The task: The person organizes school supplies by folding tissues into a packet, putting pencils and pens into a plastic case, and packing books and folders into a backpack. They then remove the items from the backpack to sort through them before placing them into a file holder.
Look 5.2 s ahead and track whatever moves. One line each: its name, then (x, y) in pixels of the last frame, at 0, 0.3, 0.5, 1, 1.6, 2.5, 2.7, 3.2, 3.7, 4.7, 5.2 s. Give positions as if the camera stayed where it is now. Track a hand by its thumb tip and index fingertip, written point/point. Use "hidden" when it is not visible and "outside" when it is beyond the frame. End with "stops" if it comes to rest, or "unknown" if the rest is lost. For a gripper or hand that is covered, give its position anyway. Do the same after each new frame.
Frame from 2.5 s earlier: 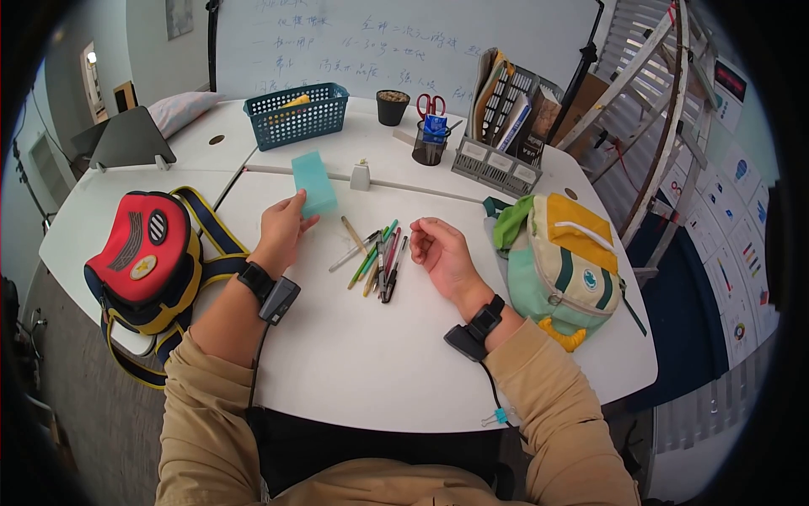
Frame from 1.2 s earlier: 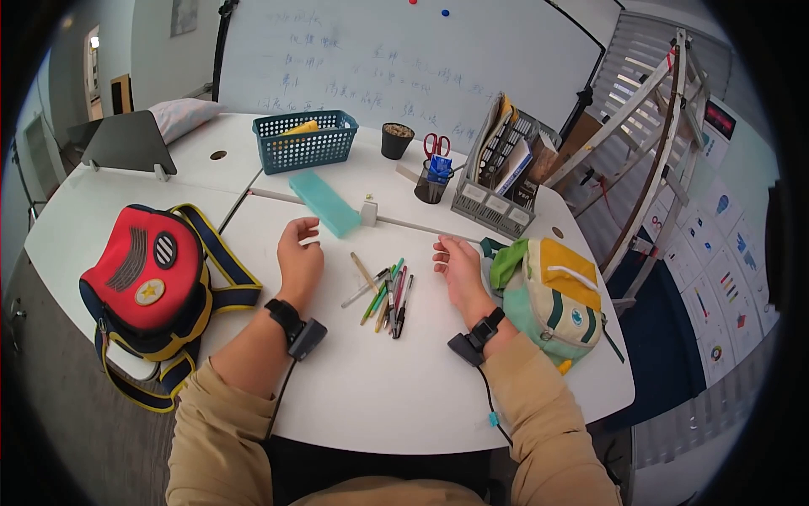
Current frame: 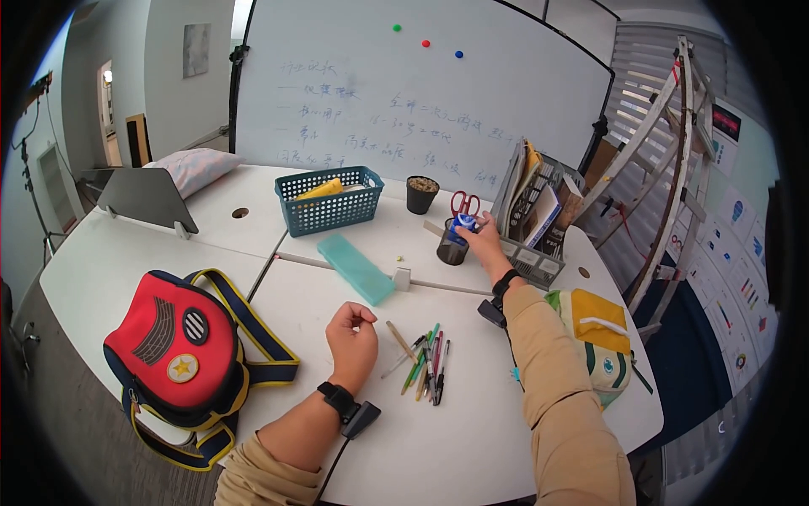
blue tissue packet: (463, 228) (459, 232) (461, 231) (473, 215) (456, 236) (405, 357) stops
red-handled scissors: (465, 205) (466, 211) (464, 209) (475, 192) (438, 214) (404, 332) stops
thin grey pencil: hidden hidden hidden hidden hidden hidden hidden (459, 244) (447, 284) (452, 316) (452, 316)
yellow fabric document pouch: (530, 164) (530, 164) (530, 164) (530, 164) (530, 164) (530, 164) (530, 164) (530, 164) (530, 164) (530, 164) (547, 167)
left hand: (364, 321)/(370, 319) (364, 323)/(370, 319) (365, 323)/(371, 319) (363, 323)/(371, 319) (360, 319)/(368, 317) (361, 321)/(368, 318) (360, 321)/(368, 317) (358, 312)/(356, 305) (374, 320)/(375, 312) stops
right hand: (456, 227)/(477, 211) (450, 231)/(464, 220) (454, 230)/(463, 222) (467, 211)/(477, 206) (452, 245)/(451, 218) (452, 250)/(453, 241) (471, 231)/(469, 222) (454, 235)/(459, 230) (460, 266)/(457, 276) (497, 221)/(532, 206) (521, 208)/(527, 216)

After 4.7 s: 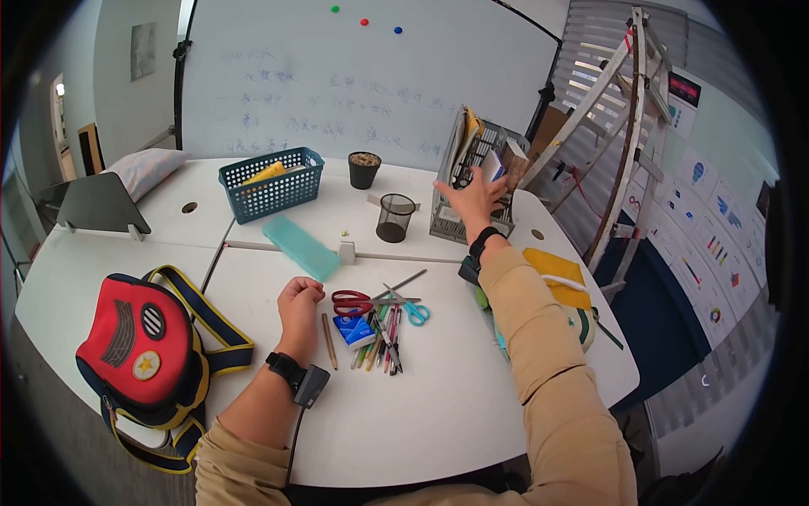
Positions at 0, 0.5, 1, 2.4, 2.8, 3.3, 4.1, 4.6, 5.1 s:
grey fabric document pouch: (455, 145) (464, 152) (492, 140) (440, 151) (388, 232) (375, 235) (278, 215) (332, 291) (327, 285)
yellow fabric document pouch: (471, 126) (487, 132) (534, 118) (556, 150) (487, 173) (513, 209) (433, 289) (420, 374) (420, 374)
white and blue book with cover picture: (492, 167) (489, 164) hidden hidden hidden hidden (483, 222) (509, 233) (403, 282)
left hand: (317, 292)/(315, 285) (314, 292)/(315, 286) (314, 290)/(315, 286) (301, 276)/(312, 271) (329, 289)/(329, 260) (312, 278)/(313, 260) (246, 264)/(248, 252) (269, 288)/(274, 291) (250, 267)/(248, 291)
right hand: (438, 187)/(474, 170) (463, 174)/(471, 181) (508, 152)/(511, 161) (516, 167)/(514, 172) (447, 212)/(448, 216) (530, 189)/(527, 231) (465, 228)/(469, 247) (535, 194)/(521, 196) (437, 251)/(443, 238)

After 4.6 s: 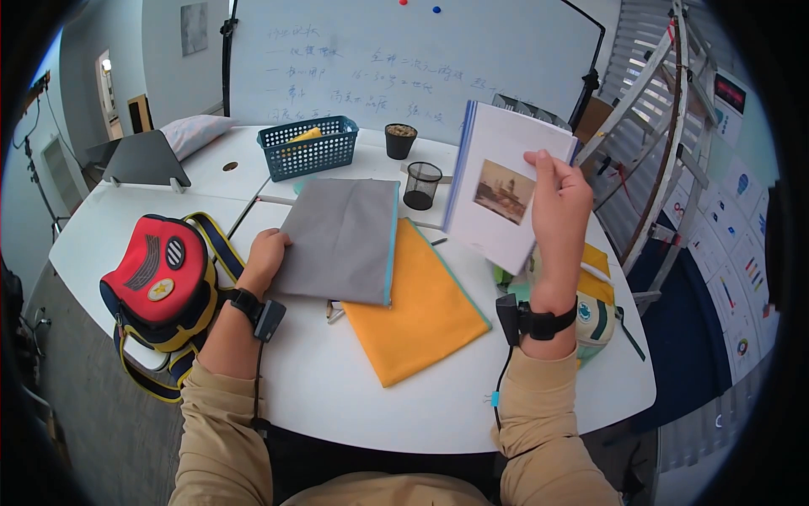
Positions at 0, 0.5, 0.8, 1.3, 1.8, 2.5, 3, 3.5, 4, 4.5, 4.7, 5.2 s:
white and blue book with cover picture: (506, 187) (412, 241) (403, 279) stops
thick brown book: (558, 156) (558, 156) (558, 156) (553, 160) (557, 156) (450, 195) (438, 241) stops
left hand: (286, 236)/(292, 241) (270, 213)/(268, 238) (279, 213)/(275, 230) (286, 215)/(291, 228) (290, 214)/(296, 225) (292, 217)/(298, 228) (297, 221)/(298, 231) (312, 229)/(311, 236) (284, 280)/(264, 254) (166, 297)/(148, 269) (162, 306)/(138, 264) (171, 311)/(185, 273)
right hand: (540, 153)/(530, 159) (447, 212)/(459, 203) (472, 200)/(481, 198) (556, 161)/(576, 140) (564, 141)/(585, 145) (465, 232)/(484, 214) (343, 302)/(350, 297) (354, 285)/(340, 308) (356, 287)/(343, 310) (354, 288)/(343, 311) (351, 289)/(339, 313) (347, 293)/(338, 316)

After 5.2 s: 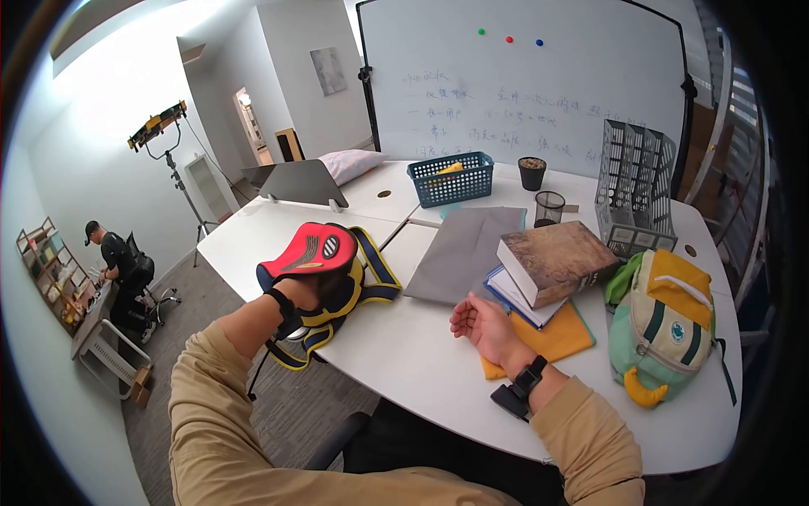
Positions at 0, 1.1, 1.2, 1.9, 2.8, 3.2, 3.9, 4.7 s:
red and navy backpack: (315, 269) (295, 258) (285, 247) (287, 259) (334, 266) stops
translucent white document pouch: hidden (287, 231) (275, 223) (283, 222) (430, 204) (502, 211) (561, 227) (532, 237)
blue and orange book: hidden hidden hidden hidden (468, 262) (487, 256) (508, 249) (476, 241)
worn beige paperback: hidden hidden hidden hidden hidden hidden (429, 216) (425, 236)
left hand: (320, 294)/(338, 268) (280, 253)/(271, 227) (271, 243)/(263, 223) (266, 237)/(251, 210) (386, 221)/(378, 197) (427, 219)/(460, 209) (431, 240)/(403, 226) (401, 243)/(406, 244)
right hand: (471, 294)/(459, 312) (464, 297)/(455, 315) (465, 297)/(455, 315) (460, 300)/(451, 318) (472, 270)/(460, 259) (540, 218)/(537, 212) (598, 219)/(591, 216) (567, 231)/(567, 219)

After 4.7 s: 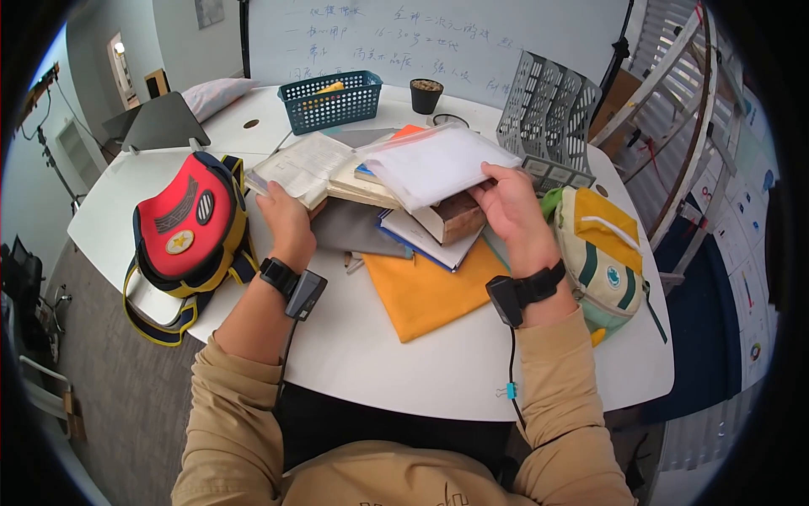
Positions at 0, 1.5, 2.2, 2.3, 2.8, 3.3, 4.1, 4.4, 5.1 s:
blue and orange book: (369, 171) hidden (483, 203) stops
worn beige paperback: (301, 168) (218, 136) (259, 121) (284, 136) (271, 120) (336, 169) (342, 212) stops
cream paperback books: (360, 187) (333, 179) (342, 238) stops
lavender spiral notebook: hidden hidden hidden hidden (206, 134) (256, 128) (354, 162) (349, 173) (349, 173)
left hand: (272, 181)/(278, 181) (235, 155)/(198, 156) (248, 149)/(223, 132) (262, 155)/(242, 139) (266, 159)/(223, 138) (248, 149)/(245, 133) (305, 164)/(302, 165) (289, 162)/(296, 162) (296, 168)/(300, 159)
right hand: (485, 160)/(482, 147) (488, 175)/(483, 159) (492, 151)/(488, 153) (494, 148)/(491, 151) (490, 140)/(518, 153) (486, 146)/(514, 150) (486, 145)/(513, 150) (478, 148)/(504, 149) (588, 225)/(591, 218)

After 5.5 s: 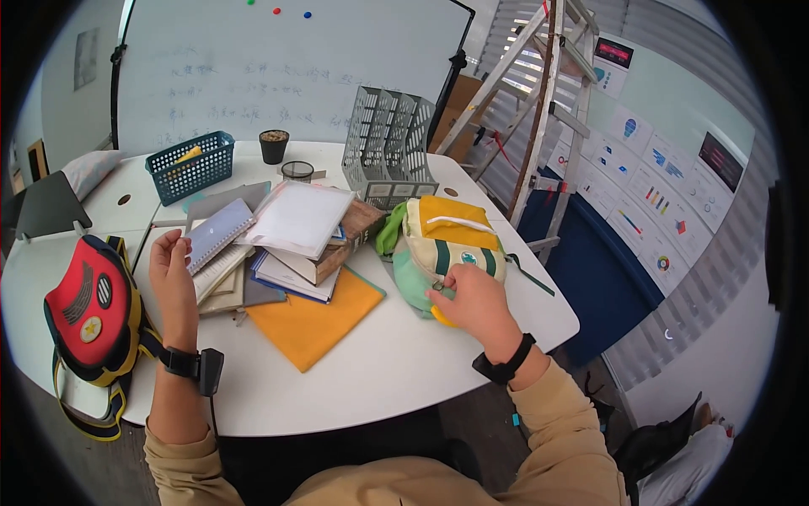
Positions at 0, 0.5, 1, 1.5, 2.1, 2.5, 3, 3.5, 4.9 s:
right hand: (432, 295)/(452, 289) (504, 261)/(508, 252) (499, 268)/(496, 259) (498, 268)/(494, 266) (509, 273)/(508, 278) (489, 297)/(493, 298) (420, 280)/(424, 285) (377, 246)/(385, 242) (467, 269)/(468, 246)

